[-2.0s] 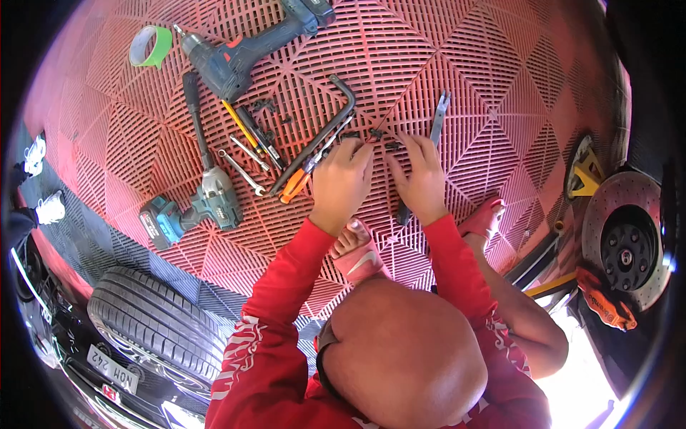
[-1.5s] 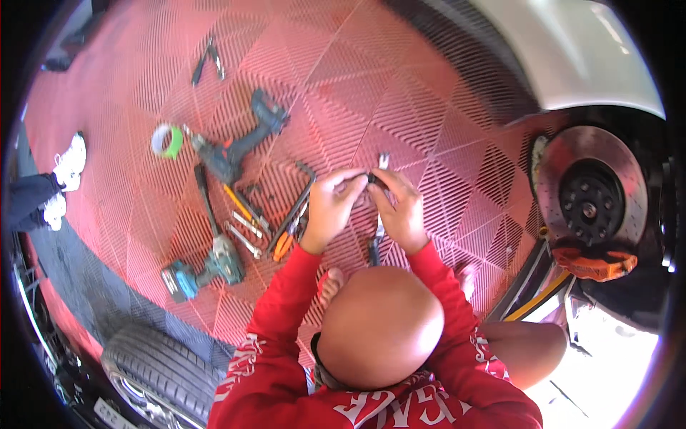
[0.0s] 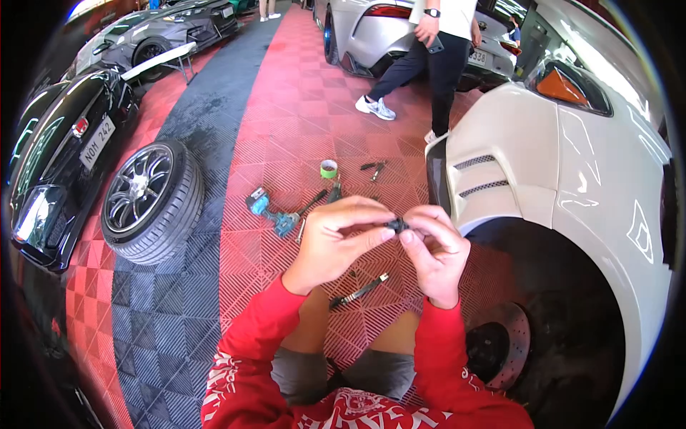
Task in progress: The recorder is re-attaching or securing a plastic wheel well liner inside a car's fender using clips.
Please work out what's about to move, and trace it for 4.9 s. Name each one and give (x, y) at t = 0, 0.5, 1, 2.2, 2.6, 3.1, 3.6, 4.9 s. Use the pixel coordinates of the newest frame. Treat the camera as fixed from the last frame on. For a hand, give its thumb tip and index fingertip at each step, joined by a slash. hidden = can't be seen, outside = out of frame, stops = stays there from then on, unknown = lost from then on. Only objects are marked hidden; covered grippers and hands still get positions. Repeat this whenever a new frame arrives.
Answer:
small black plastic clip: (398, 225) (400, 223) (394, 264) (366, 344) (347, 332) (350, 342) (352, 328) (367, 338)
left hand: (384, 235)/(390, 216) (390, 234)/(397, 214) (389, 272)/(391, 259) (361, 334)/(362, 336) (343, 326)/(345, 328) (344, 337)/(347, 335) (348, 323)/(350, 321) (373, 331)/(361, 331)
right hand: (401, 234)/(405, 218) (401, 229)/(408, 215) (393, 275)/(402, 266) (359, 346)/(369, 342) (345, 338)/(354, 332) (346, 346)/(354, 341) (348, 337)/(361, 333) (360, 344)/(374, 343)

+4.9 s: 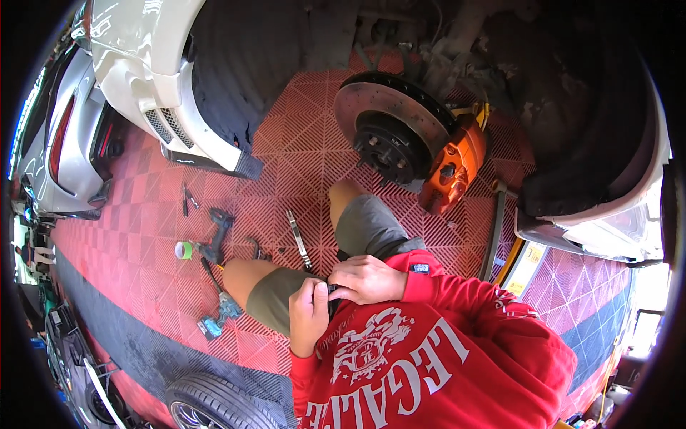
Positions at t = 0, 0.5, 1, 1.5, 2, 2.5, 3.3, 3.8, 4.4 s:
small black plastic clip: (330, 287) (293, 255) (278, 255) (263, 255) (248, 254) (269, 245) (280, 218) (274, 218) (289, 216)
left hand: (322, 282)/(322, 290) (280, 253)/(281, 263) (248, 238)/(258, 249) (249, 270)/(250, 262) (250, 263)/(244, 258) (266, 253)/(260, 245) (281, 226)/(276, 214) (278, 227)/(269, 214) (288, 228)/(282, 214)
right hand: (333, 301)/(336, 284) (293, 265)/(299, 257) (245, 219)/(260, 231) (253, 263)/(267, 262) (259, 255)/(263, 246) (280, 248)/(275, 237) (289, 218)/(280, 210) (279, 221)/(277, 210) (295, 218)/(281, 207)

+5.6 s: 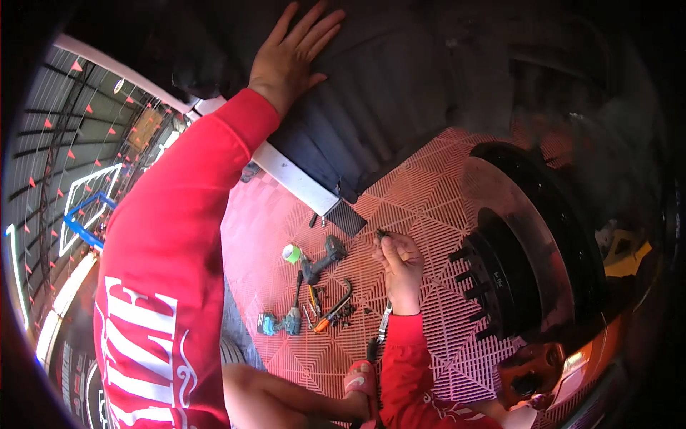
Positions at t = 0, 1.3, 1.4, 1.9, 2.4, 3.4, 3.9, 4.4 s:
small black plastic clip: (382, 234) (326, 14) (326, 7) outside outside outside outside hidden
left hand: (326, 78)/(339, 24) (273, 89)/(309, 14) (270, 94)/(306, 14) (260, 96)/(280, 20) (256, 99)/(280, 19) (250, 109)/(268, 31) (256, 112)/(268, 44) (257, 114)/(268, 46)
right hand: (387, 242)/(388, 236) (310, 11)/(332, 7) (303, 10)/(327, 5) (299, 4)/(316, 0) outside outside outside outside

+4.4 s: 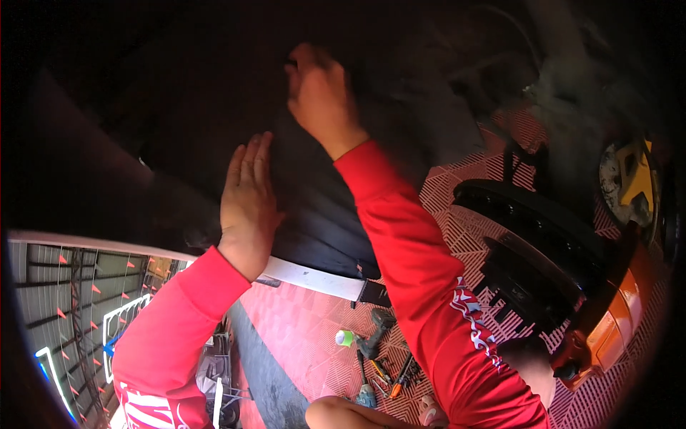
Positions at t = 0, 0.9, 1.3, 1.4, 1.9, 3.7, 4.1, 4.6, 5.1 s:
left hand: (276, 215)/(261, 150) (399, 108)/(386, 102) (389, 98)/(386, 97) (389, 109)/(389, 105) (373, 97)/(385, 83) (372, 104)/(373, 92) (374, 108)/(379, 94) (373, 106)/(378, 94) (380, 104)/(385, 91)
right hand: (290, 76)/(294, 59) (375, 111)/(386, 103) (419, 95)/(439, 86) (434, 83)/(460, 81) (426, 62)/(460, 60) (401, 76)/(450, 58) (404, 78)/(451, 65) stops

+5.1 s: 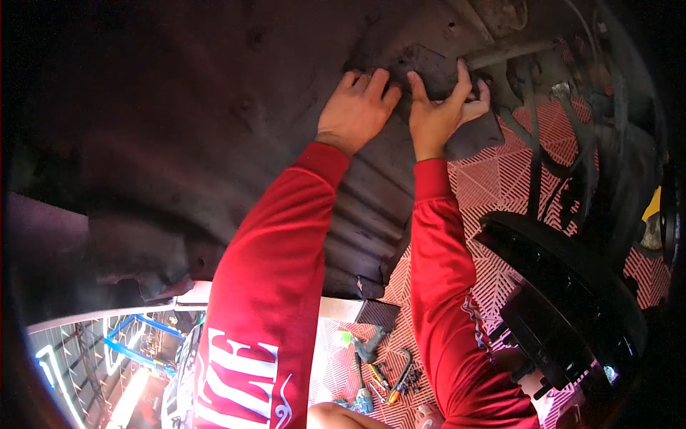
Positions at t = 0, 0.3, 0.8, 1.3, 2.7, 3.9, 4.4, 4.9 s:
small black plastic clip: hidden hidden hidden hidden (463, 80) (458, 36) stops
left hand: (385, 100)/(390, 88) (384, 96)/(389, 84) (395, 85)/(396, 76) (390, 87)/(396, 75) (438, 43)/(420, 1) (425, 54)/(449, 31) (426, 51)/(437, 27) (428, 55)/(438, 31)
right hand: (410, 75)/(459, 61) (409, 75)/(459, 59) (419, 81)/(470, 65) (416, 77)/(461, 61) (460, 87)/(470, 82) (457, 42)/(468, 39) (446, 39)/(460, 34) (452, 41)/(463, 37)

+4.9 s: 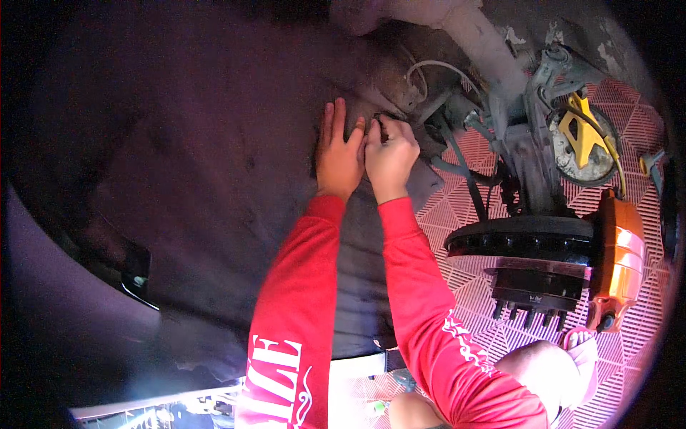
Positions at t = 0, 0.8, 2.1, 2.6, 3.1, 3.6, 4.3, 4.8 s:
left hand: (360, 140)/(362, 118) (363, 141)/(360, 122) (354, 203)/(336, 167) (356, 197)/(338, 164) (358, 197)/(353, 170) (361, 200)/(355, 173) (361, 194)/(357, 162) (364, 197)/(360, 163)
right hand: (375, 123)/(382, 116) (378, 121)/(385, 119) (354, 160)/(364, 160) (370, 145)/(389, 139) (374, 146)/(386, 140) (373, 148)/(384, 142) (375, 141)/(386, 135) (374, 143)/(388, 134)

